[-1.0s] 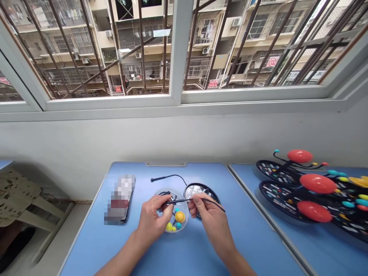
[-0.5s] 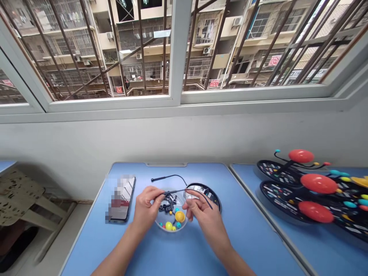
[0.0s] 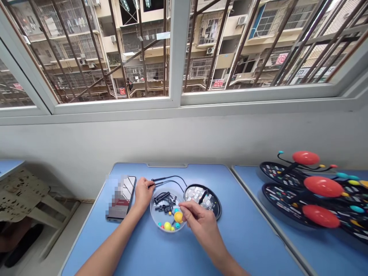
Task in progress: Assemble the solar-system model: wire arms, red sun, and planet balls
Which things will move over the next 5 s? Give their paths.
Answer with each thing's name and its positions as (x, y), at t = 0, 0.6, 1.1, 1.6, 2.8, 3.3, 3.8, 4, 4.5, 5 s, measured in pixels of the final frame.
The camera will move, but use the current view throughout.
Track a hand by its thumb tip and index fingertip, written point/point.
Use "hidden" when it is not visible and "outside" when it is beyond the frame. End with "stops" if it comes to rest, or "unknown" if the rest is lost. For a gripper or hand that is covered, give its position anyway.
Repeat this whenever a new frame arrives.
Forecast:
black round model base: (204, 200) (204, 199) (211, 204) stops
long curved black wire: hidden hidden hidden hidden hidden (164, 195) (177, 193) (184, 196) (189, 196) (185, 200)
long black connector rod: hidden hidden hidden hidden (154, 182) (152, 186) (158, 189) (160, 190) (159, 198) (164, 201)
left hand: (153, 185)/(155, 184) (152, 182)/(155, 178) (142, 186)/(145, 181) outside (153, 190)/(155, 192) (150, 192)/(152, 195) (155, 194)/(156, 194) (158, 195)/(161, 194) (163, 199)/(164, 198) (165, 203)/(166, 202)
right hand: (181, 207)/(178, 210) (197, 207)/(194, 214) (219, 219)/(217, 218) unknown

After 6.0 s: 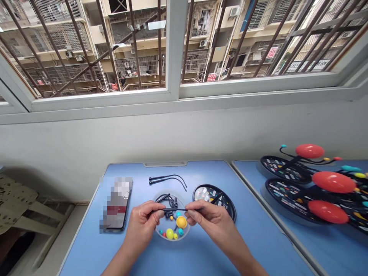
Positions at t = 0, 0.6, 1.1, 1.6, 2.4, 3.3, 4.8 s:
long curved black wire: (186, 210) (186, 212) (186, 213) (185, 216) (189, 223) (162, 181) (171, 186)
long black connector rod: (164, 210) (163, 212) (162, 215) (162, 217) (168, 224) (148, 187) (157, 190)
left hand: (164, 211)/(167, 211) (165, 213)/(169, 214) (168, 217)/(170, 214) (168, 217)/(172, 219) (171, 225)/(175, 226) (146, 189)/(148, 187) (150, 195)/(151, 200)
right hand: (188, 211)/(184, 212) (188, 210)/(184, 212) (188, 212)/(182, 213) (186, 214)/(182, 217) (182, 216)/(189, 235) (185, 224)/(187, 231) (179, 208)/(177, 216)

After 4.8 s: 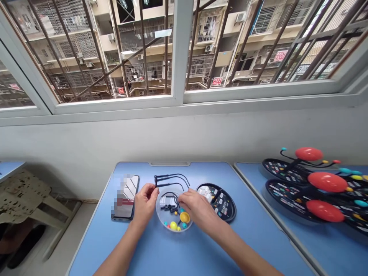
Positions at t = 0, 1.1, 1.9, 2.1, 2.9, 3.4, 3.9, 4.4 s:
medium curved black wire: hidden (166, 195) (166, 199) (165, 202) (192, 193) (194, 200) (190, 204) (189, 205)
medium black connector rod: (156, 182) (152, 186) (151, 187) (152, 187) (166, 193) (167, 201) stops
left hand: (157, 188)/(157, 193) (156, 191)/(157, 197) (156, 192)/(157, 197) (156, 192)/(157, 198) (167, 197)/(171, 195) (172, 204)/(174, 204) (171, 204)/(174, 206) (171, 205)/(175, 207)
right hand: (183, 201)/(181, 209) (173, 199)/(171, 203) (175, 195)/(173, 199) (172, 198)/(169, 202) (192, 192)/(193, 194) (188, 201)/(187, 200) (185, 206)/(185, 208) (188, 208)/(184, 212)

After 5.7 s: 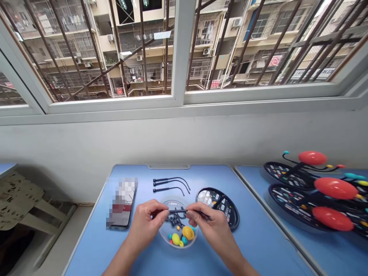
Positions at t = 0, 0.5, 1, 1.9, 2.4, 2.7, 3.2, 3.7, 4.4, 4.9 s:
medium curved black wire: (190, 211) (163, 190) (174, 194) stops
medium black connector rod: (168, 212) (152, 193) (162, 196) stops
short curved black wire: hidden hidden hidden (181, 212) (195, 198) (201, 198) (199, 199) (194, 207) (194, 221) (193, 221)
short black connector rod: hidden hidden hidden hidden hidden (169, 216) (172, 220) (183, 218) stops
left hand: (168, 213)/(170, 210) (150, 193)/(153, 195) (155, 195)/(158, 191) (167, 211)/(169, 218) (171, 215)/(174, 224) (167, 212)/(169, 222) (171, 222)/(174, 224) (183, 222)/(189, 219) (178, 219)/(188, 217) (183, 216)/(187, 221)
right hand: (188, 210)/(186, 214) (188, 236)/(190, 245) (192, 227)/(194, 237) (185, 224)/(185, 233) (198, 206)/(201, 208) (201, 205)/(203, 202) (197, 201)/(201, 201) (194, 203)/(193, 200) (191, 218)/(194, 219) (188, 214)/(190, 217)

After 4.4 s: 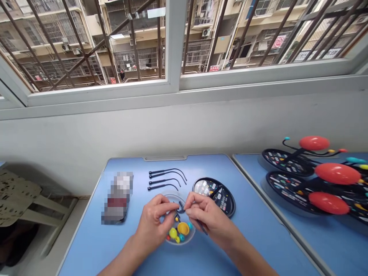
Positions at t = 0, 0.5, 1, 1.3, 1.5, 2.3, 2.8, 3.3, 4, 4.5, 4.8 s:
short curved black wire: (190, 214) (189, 215) (194, 203) (192, 205) (190, 206) (174, 197) (161, 190) stops
short black connector rod: (174, 211) (176, 210) (173, 206) (173, 205) (173, 207) (162, 196) (151, 191) stops
small curved black wire: hidden hidden hidden hidden hidden hidden hidden hidden (185, 206) (188, 200) (191, 196)
left hand: (173, 212)/(183, 210) (178, 210)/(182, 214) (178, 211)/(180, 204) (174, 209)/(175, 205) (174, 210)/(177, 206) (162, 197)/(164, 196) (150, 194)/(153, 196) (155, 194)/(159, 195) (171, 211)/(175, 217) (173, 208)/(177, 208) (173, 230)/(172, 235)
right hand: (186, 211)/(189, 212) (183, 208)/(185, 210) (183, 205)/(184, 207) (187, 207)/(185, 213) (186, 208)/(183, 214) (186, 206)/(184, 202) (191, 249)/(197, 262) (190, 228)/(191, 236) (188, 206)/(188, 214) (190, 204)/(194, 212) (192, 200)/(189, 201)

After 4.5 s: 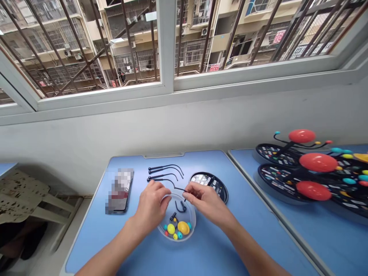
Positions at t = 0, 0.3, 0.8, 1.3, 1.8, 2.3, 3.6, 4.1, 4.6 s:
small curved black wire: (182, 189) (185, 186) (182, 189) (183, 187) (177, 196) (175, 198) (159, 184) stops
small black connector peg: hidden (171, 212) (163, 199) (156, 194) (162, 198) (165, 202) (145, 185) stops
left hand: (169, 197)/(173, 197) (170, 218)/(169, 222) (169, 203)/(161, 202) (161, 196)/(162, 192) (166, 202)/(165, 199) (167, 208)/(169, 204) (148, 185)/(152, 182) (149, 183)/(153, 180) (150, 187)/(152, 183)
right hand: (184, 193)/(187, 199) (186, 189)/(183, 191) (184, 193)/(185, 194) (181, 190)/(185, 192) (178, 192)/(178, 191) (176, 195)/(175, 196) (178, 242)/(184, 251) (172, 259)/(186, 257) (179, 245)/(185, 254)

